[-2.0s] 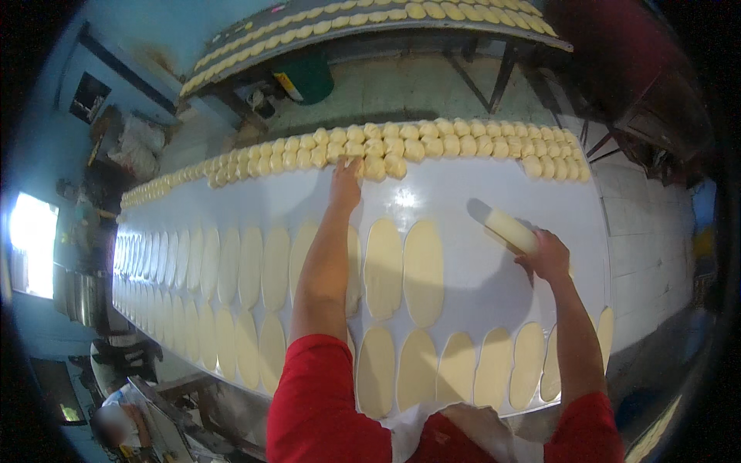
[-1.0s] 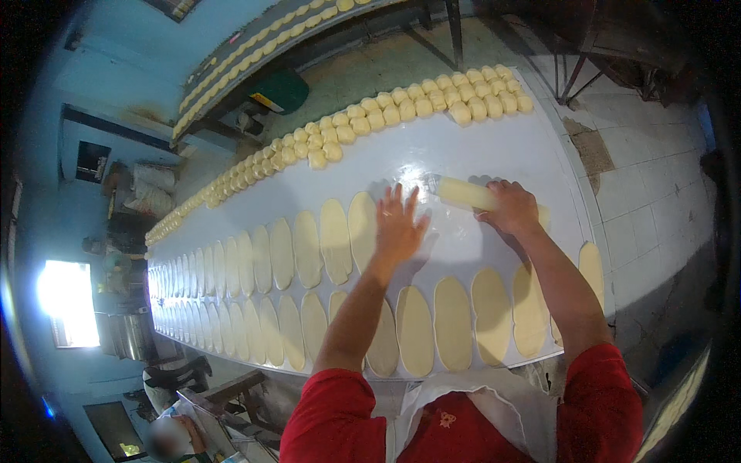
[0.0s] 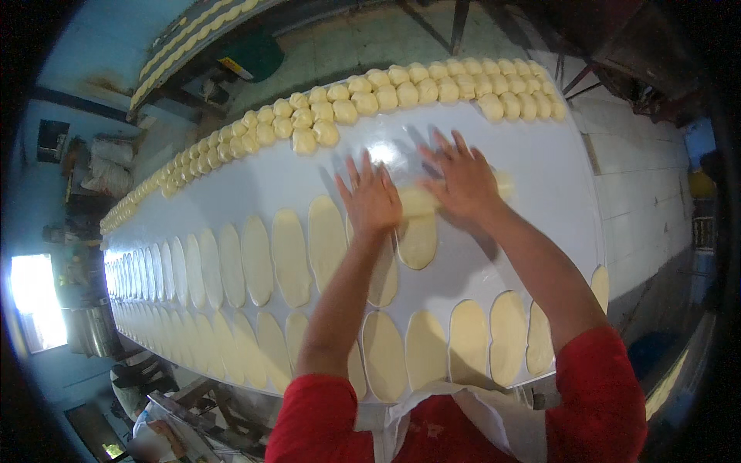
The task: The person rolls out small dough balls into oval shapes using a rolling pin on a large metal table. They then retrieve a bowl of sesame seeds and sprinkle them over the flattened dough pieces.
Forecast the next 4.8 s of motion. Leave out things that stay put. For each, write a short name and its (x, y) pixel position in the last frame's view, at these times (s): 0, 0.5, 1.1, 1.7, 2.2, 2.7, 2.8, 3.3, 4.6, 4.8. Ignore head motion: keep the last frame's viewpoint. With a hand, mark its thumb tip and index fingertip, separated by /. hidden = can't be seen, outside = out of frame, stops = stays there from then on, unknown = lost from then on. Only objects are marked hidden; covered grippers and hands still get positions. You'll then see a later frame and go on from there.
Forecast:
cream plastic rolling pin: (442, 196) (453, 252) (507, 203) (535, 206) (537, 217) (497, 235) (489, 237) (485, 209) (553, 187) (560, 190)
pale dough piece: (303, 142) (303, 142) (303, 142) (326, 196) (465, 244) (465, 244) (464, 245) (461, 228) (467, 237) (467, 237)
pale dough piece: (326, 134) (326, 134) (326, 134) (326, 134) (326, 134) (326, 134) (326, 134) (326, 134) (326, 134) (311, 124)
left hand: (387, 184)/(378, 165) (407, 241)/(392, 222) (324, 181)/(319, 164) (329, 196)/(310, 189) (435, 213)/(411, 214) (437, 232)/(437, 209) (432, 247)/(438, 233) (440, 201)/(431, 188) (338, 152)/(331, 134) (323, 138)/(326, 124)
right hand: (419, 182)/(424, 145) (442, 267)/(449, 235) (516, 235)/(531, 204) (542, 233)/(556, 204) (533, 238)/(548, 212) (505, 257)/(501, 216) (495, 264)/(487, 223) (478, 217)/(474, 181) (557, 223)/(572, 191) (565, 223)/(582, 194)

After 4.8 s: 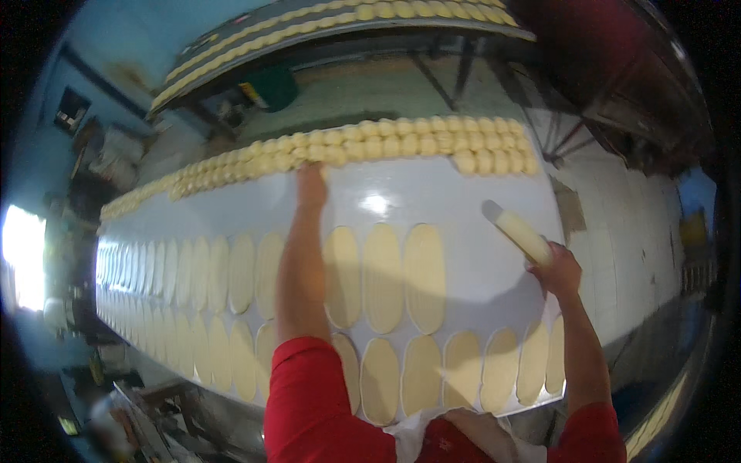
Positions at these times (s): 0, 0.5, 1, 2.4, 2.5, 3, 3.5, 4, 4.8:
cream plastic rolling pin: (528, 241) (524, 237) (517, 243) (483, 283) (483, 294) (514, 251) (522, 240) (522, 235) (517, 267)
pale dough piece: (308, 162) (458, 279) hidden (463, 262) (465, 268) (470, 274) stops
pale dough piece: (465, 162) (465, 162) (465, 162) (465, 162) (465, 162) (465, 162) (460, 166) (494, 268) (502, 270)
left hand: (316, 176)/(322, 164) (457, 262)/(442, 265) (486, 266)/(476, 232) (449, 275)/(438, 257) (450, 297)/(440, 277) (446, 256)/(441, 245) (447, 178)/(456, 161) (491, 256)/(475, 258) (471, 270)/(471, 264)
right hand: (530, 271)/(550, 244) (524, 262)/(541, 238) (522, 269)/(531, 243) (486, 300)/(490, 269) (489, 312)/(492, 278) (521, 281)/(530, 253) (527, 268)/(543, 243) (526, 265)/(534, 233) (518, 282)/(513, 252)

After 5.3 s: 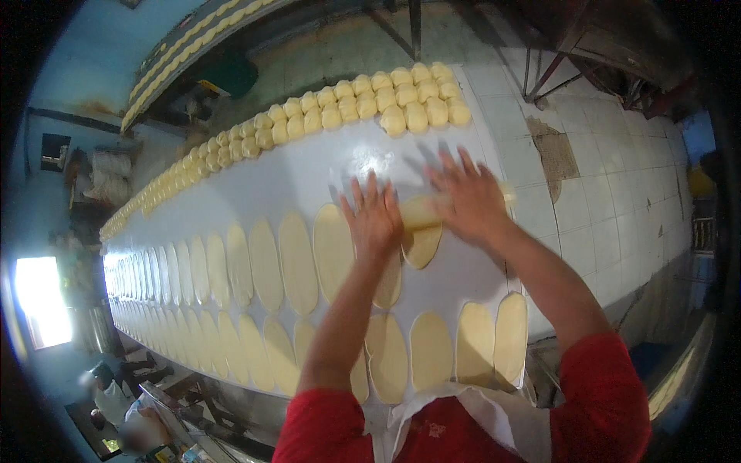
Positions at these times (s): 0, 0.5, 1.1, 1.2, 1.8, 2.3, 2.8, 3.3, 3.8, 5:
cream plastic rolling pin: (440, 207) (450, 248) (442, 238) (437, 227) (578, 268) (565, 321) (570, 296) (521, 235) (479, 198) (489, 285)
pale dough piece: (420, 231) (424, 232) (421, 251) stops
pale dough piece: (393, 122) (393, 122) (393, 122) (393, 122) (393, 122) (389, 134) (455, 237) (464, 241) (465, 225) (471, 246)
left hand: (392, 200)/(383, 182) (407, 229)/(395, 212) (400, 240)/(392, 223) (384, 176)/(384, 167) (370, 171)/(370, 153) (379, 143)/(378, 130) (451, 221)/(428, 217) (453, 213)/(449, 185) (428, 175)/(418, 165) (468, 302)/(457, 279)
right hand: (428, 204)/(430, 164) (445, 255)/(451, 230) (456, 261)/(449, 221) (459, 251)/(453, 213) (569, 293)/(583, 277) (555, 341)/(570, 330) (559, 318)/(573, 304) (532, 259)/(535, 225) (468, 190)/(469, 148) (502, 297)/(502, 263)

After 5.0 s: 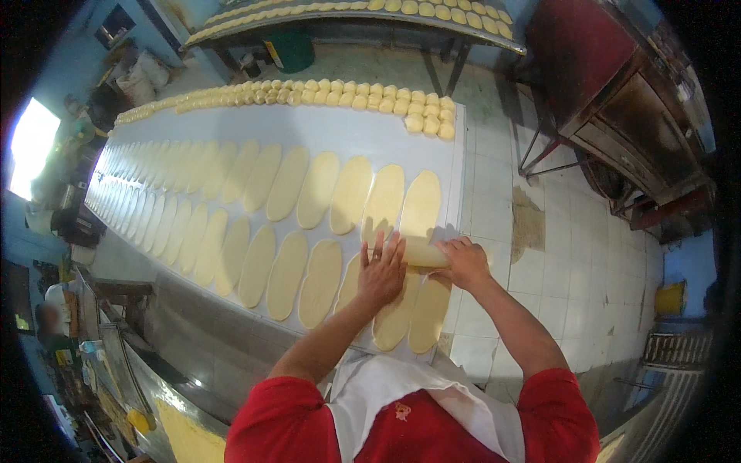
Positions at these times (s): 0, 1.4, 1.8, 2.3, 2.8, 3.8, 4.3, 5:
cream plastic rolling pin: (426, 255) (415, 139) (417, 131) stops
left hand: (404, 258)/(402, 236) (308, 363)/(299, 355) (280, 395)/(273, 391) (201, 353)/(194, 346) (229, 324)/(222, 312) (486, 233)/(482, 228) (466, 83)/(463, 84) (403, 58)/(400, 60)
right hand: (434, 271)/(442, 244) (420, 166)/(424, 148) (415, 243)/(419, 237) (304, 331)/(303, 322) (355, 344)/(365, 319) (557, 206)/(567, 183) (557, 115)/(561, 105) outside

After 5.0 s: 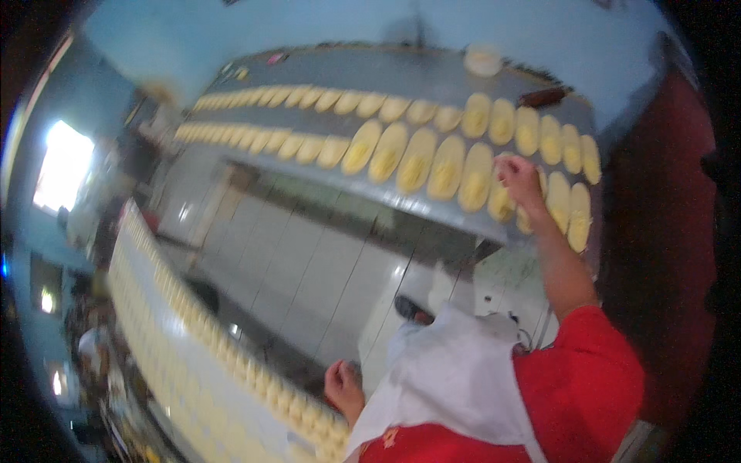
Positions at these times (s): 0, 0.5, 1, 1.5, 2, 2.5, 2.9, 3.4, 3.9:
white bowl of golden grains: (483, 60) (483, 60) (496, 68) (415, 37) (210, 113) (143, 175) (140, 161) (164, 109) (185, 74)
left hand: (342, 365)/(341, 362) (295, 244)/(294, 244) (284, 280)/(284, 285) (237, 251)/(239, 254) (189, 179)/(193, 180) (139, 183)/(143, 186) (138, 172)/(144, 172) (159, 173)/(160, 183) (177, 128)/(175, 132)
right hand: (498, 159)/(498, 162) (519, 85)/(520, 94) (510, 77)/(514, 84) (452, 59)/(459, 60) (238, 110)/(248, 105) (158, 169)/(156, 168) (147, 159)/(151, 156) (171, 110)/(178, 109) (196, 79)/(202, 81)

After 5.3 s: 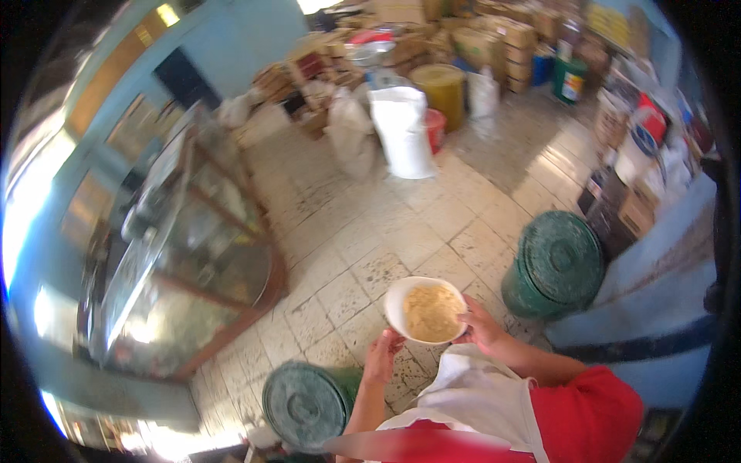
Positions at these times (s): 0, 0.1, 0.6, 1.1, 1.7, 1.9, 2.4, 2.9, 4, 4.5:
white bowl of golden grains: (426, 310) (413, 288) (347, 200) (304, 161) (328, 134) (343, 127) (338, 123) (333, 129) (335, 134) (329, 127)
off-white woven sack: (352, 133) (352, 133) (352, 133) (352, 133) (354, 137) (351, 135) (343, 138) (371, 177) (382, 184) (368, 175)
left hand: (385, 332)/(399, 330) (377, 304)/(392, 300) (327, 204)/(338, 209) (289, 160)/(289, 166) (318, 133)/(313, 135) (334, 128)/(329, 131) (331, 125)/(328, 128) (326, 132)/(325, 135) (326, 133)/(324, 144) (321, 128)/(322, 134)
right hand: (456, 315)/(455, 296) (443, 292)/(443, 275) (381, 182)/(386, 186) (390, 167)/(401, 173) (351, 116)/(362, 112) (333, 117)/(339, 119) (317, 121)/(318, 127) (358, 158)/(362, 159) (370, 164)/(376, 164) (355, 158)/(361, 159)

